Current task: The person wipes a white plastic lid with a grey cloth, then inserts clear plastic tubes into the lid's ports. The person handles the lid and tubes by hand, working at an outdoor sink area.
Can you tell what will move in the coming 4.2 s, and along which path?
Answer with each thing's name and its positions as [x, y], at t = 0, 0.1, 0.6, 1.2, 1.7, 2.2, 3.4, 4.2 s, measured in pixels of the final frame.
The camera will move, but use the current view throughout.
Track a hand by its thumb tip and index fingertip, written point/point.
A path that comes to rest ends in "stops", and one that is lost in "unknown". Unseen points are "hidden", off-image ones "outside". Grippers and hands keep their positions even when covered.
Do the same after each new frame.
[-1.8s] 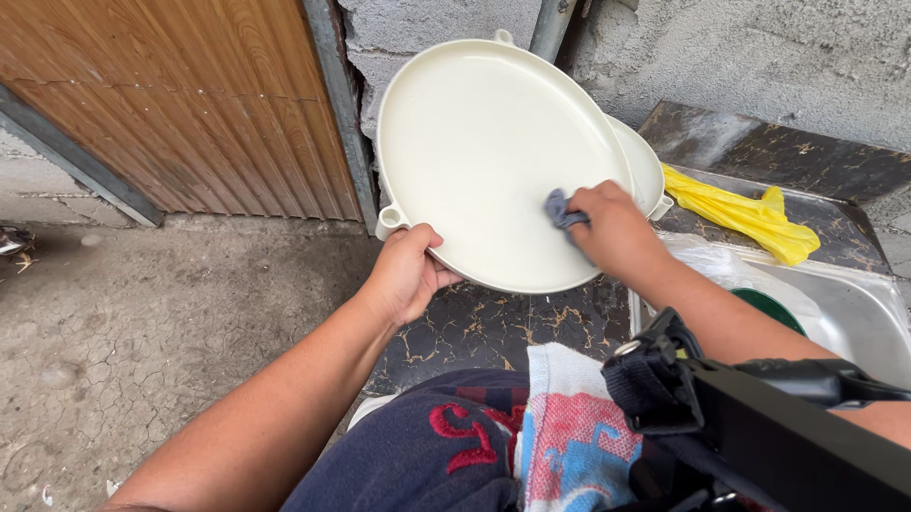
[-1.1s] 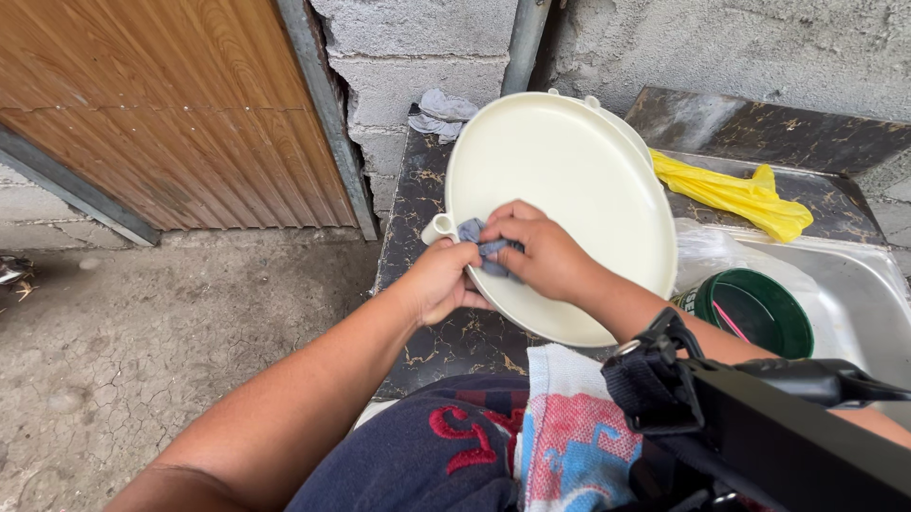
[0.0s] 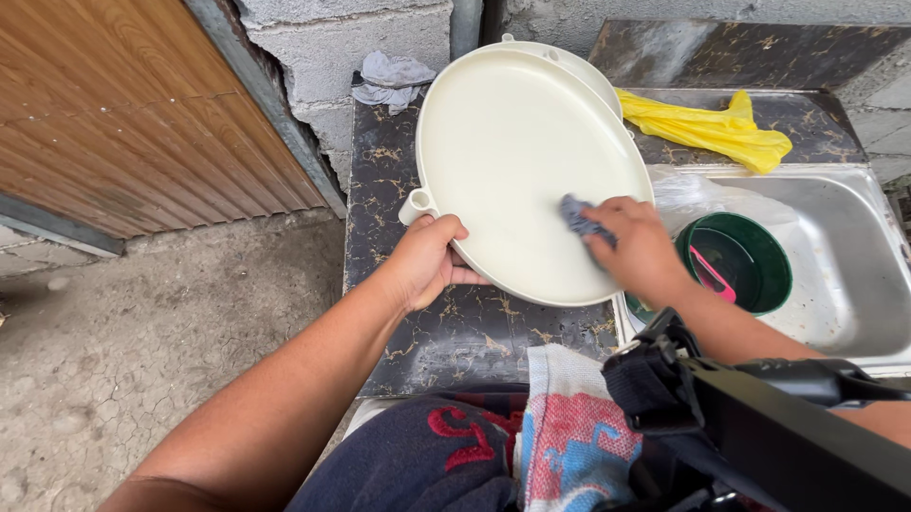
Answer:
white round plastic lid: [532, 176] [550, 195] [529, 161] [669, 207] [655, 150] [609, 137] [639, 167] [617, 136]
grey wiping cloth: [585, 219] [619, 193] [533, 246] [723, 100] [573, 195] [700, 168] [552, 136] [500, 133]
left hand: [461, 228]/[479, 219] [475, 244]/[495, 235] [463, 226]/[483, 217] [564, 242]/[589, 240] [554, 196]/[573, 191] [523, 191]/[548, 190] [543, 216]/[564, 208] [533, 186]/[552, 179]
right hand: [591, 242]/[585, 214] [620, 210]/[618, 183] [542, 266]/[529, 234] [731, 115]/[740, 95] [582, 207]/[564, 187] [712, 181]/[711, 164] [575, 153]/[560, 130] [519, 144]/[500, 123]

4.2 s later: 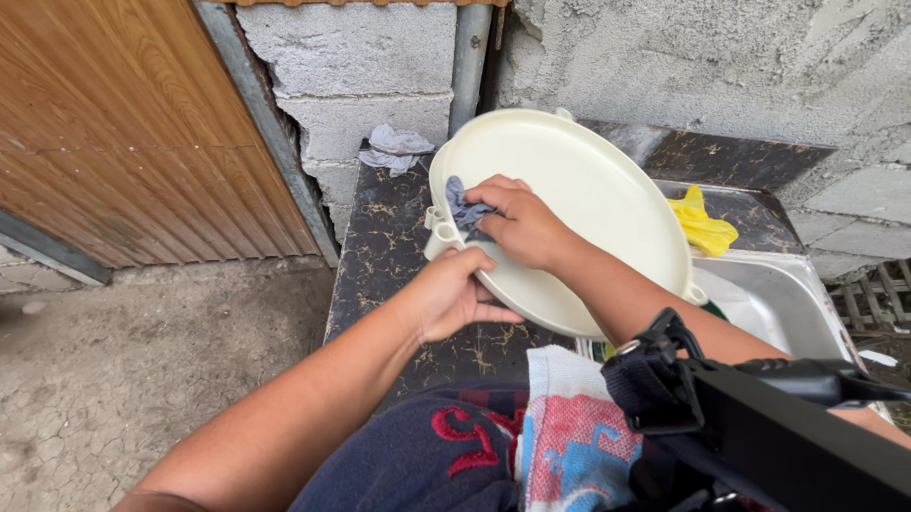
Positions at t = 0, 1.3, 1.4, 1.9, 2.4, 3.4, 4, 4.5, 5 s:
white round plastic lid: [565, 223] [503, 261] [501, 261] [486, 282] [496, 278] [522, 221] [544, 211] [525, 198] [519, 172]
grey wiping cloth: [467, 210] [600, 111] [581, 123] [495, 168] [543, 169] [657, 159] [669, 157] [494, 123] [625, 192]
left hand: [491, 261]/[510, 255] [489, 177]/[473, 172] [488, 175]/[472, 173] [507, 233]/[489, 194] [490, 239]/[503, 215] [480, 200]/[492, 171] [481, 190]/[493, 166] [451, 171]/[462, 149] [447, 159]/[467, 139]
right hand: [483, 222]/[468, 202] [578, 157]/[601, 121] [568, 152]/[587, 126] [515, 201]/[490, 161] [556, 198]/[552, 157] [664, 156]/[669, 148] [701, 124]/[699, 120] [504, 171]/[499, 121] [630, 178]/[641, 151]

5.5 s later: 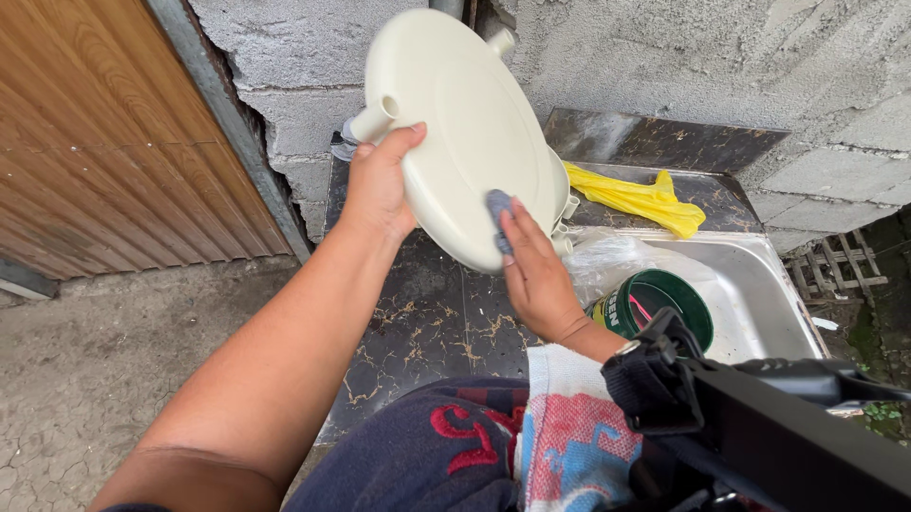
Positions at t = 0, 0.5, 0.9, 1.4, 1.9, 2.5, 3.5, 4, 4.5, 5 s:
white round plastic lid: [461, 139] [462, 137] [508, 180] [509, 229] [498, 219] [430, 296] [316, 220] [278, 223] [272, 202] [308, 178]
grey wiping cloth: [500, 218] [533, 260] [595, 285] [623, 292] [618, 298] hidden [437, 346] stops
left hand: [420, 127]/[421, 109] [437, 144]/[431, 128] [459, 205]/[461, 188] [415, 186]/[411, 188] [446, 197]/[437, 184] [409, 260]/[414, 230] [216, 221]/[218, 218] [169, 245]/[198, 239] [155, 237]/[185, 233] [185, 197]/[219, 187]
right hand: [510, 258]/[506, 212] [540, 216]/[524, 223] [606, 234]/[582, 237] [629, 234]/[620, 229] [605, 271]/[615, 263] [494, 204]/[475, 183] [503, 261]/[505, 256] [484, 249]/[481, 240] [482, 252]/[479, 245] [489, 172]/[474, 190]

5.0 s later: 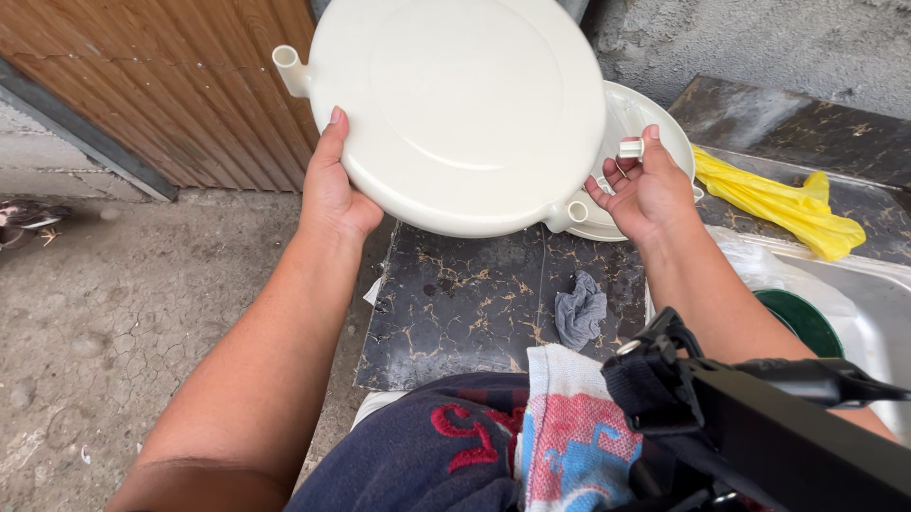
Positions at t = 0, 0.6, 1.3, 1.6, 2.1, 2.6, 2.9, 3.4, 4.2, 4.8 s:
white round plastic lid: [455, 107] [526, 58] [489, 84] [482, 87] [476, 95] [491, 110] [501, 130] [494, 109] [494, 88] [449, 83]
small white plastic plug: [631, 148] [665, 123] [557, 197] [549, 206] [547, 212] [547, 232] [545, 244] hidden hidden [539, 176]
left hand: [340, 111]/[365, 105] [509, 105]/[517, 99] [480, 156]/[492, 139] [476, 163]/[488, 149] [475, 163]/[483, 150] [488, 175]/[495, 158] [493, 180]/[498, 162] [492, 178]/[496, 157] [494, 145]/[497, 122] [472, 121]/[465, 97]
right hand: [654, 124]/[630, 144] [687, 114]/[656, 102] [568, 156]/[561, 184] [549, 174]/[563, 176] [540, 233]/[535, 198] [537, 254]/[541, 224] [539, 262]/[563, 247] [528, 235]/[547, 264] [532, 204]/[558, 213] [594, 125]/[579, 186]

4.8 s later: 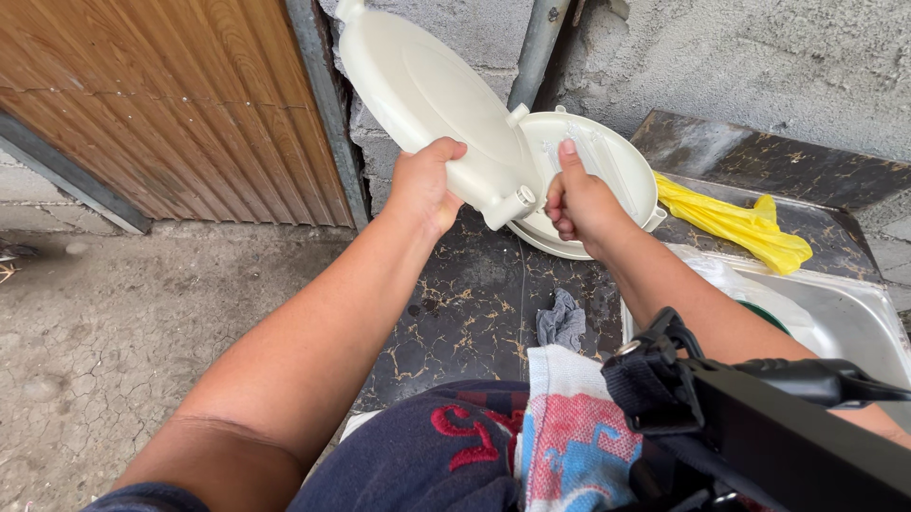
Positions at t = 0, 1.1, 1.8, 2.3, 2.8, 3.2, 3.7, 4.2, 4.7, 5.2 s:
white round plastic lid: [438, 111] [434, 161] [429, 168] [440, 170] [488, 172] [494, 163] [502, 133] [462, 147] [423, 148] [442, 105]
small white plastic plug: [524, 195] [478, 186] [471, 196] [477, 204] [476, 219] [424, 196] [358, 148] [317, 91] [279, 91] hidden
small white plastic plug: hidden hidden hidden hidden hidden hidden hidden [523, 229] [583, 223] [577, 225]
left hand: [461, 145]/[453, 124] [402, 166]/[409, 162] [396, 175]/[404, 169] [402, 180]/[409, 174] [411, 179]/[431, 171] [364, 147]/[423, 145] [479, 220]/[475, 233] [446, 163]/[452, 154] [406, 166]/[412, 160] [456, 142]/[457, 136]
right hand: [571, 148]/[560, 204] [531, 223]/[539, 211] [546, 212]/[557, 217] [555, 211]/[567, 213] [610, 163]/[572, 163] [626, 154]/[585, 143] [596, 147]/[563, 130] [536, 177]/[516, 181] [591, 215]/[588, 215] [585, 219]/[572, 211]

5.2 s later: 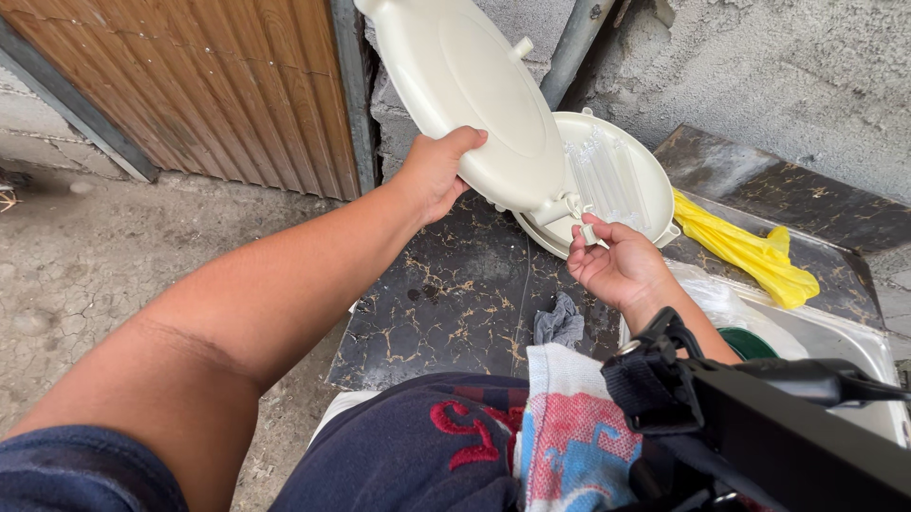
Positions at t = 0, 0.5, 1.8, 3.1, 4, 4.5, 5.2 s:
white round plastic lid: [470, 92] [581, 87] [631, 157] [470, 89] [479, 114] [473, 112] [473, 131]
small white plastic plug: [588, 233] [587, 237] [430, 216] [517, 201] [581, 221] [569, 224] hidden
left hand: [480, 132]/[480, 126] [537, 171]/[543, 143] [579, 244]/[600, 202] [483, 145]/[483, 129] [474, 141]/[472, 121] [469, 143]/[463, 128] [475, 160]/[476, 146]
right hand: [597, 228]/[584, 218] [592, 227]/[581, 218] [436, 223]/[420, 210] [529, 211]/[520, 189] [578, 230]/[581, 209] [561, 229]/[576, 217] [569, 223]/[571, 251]

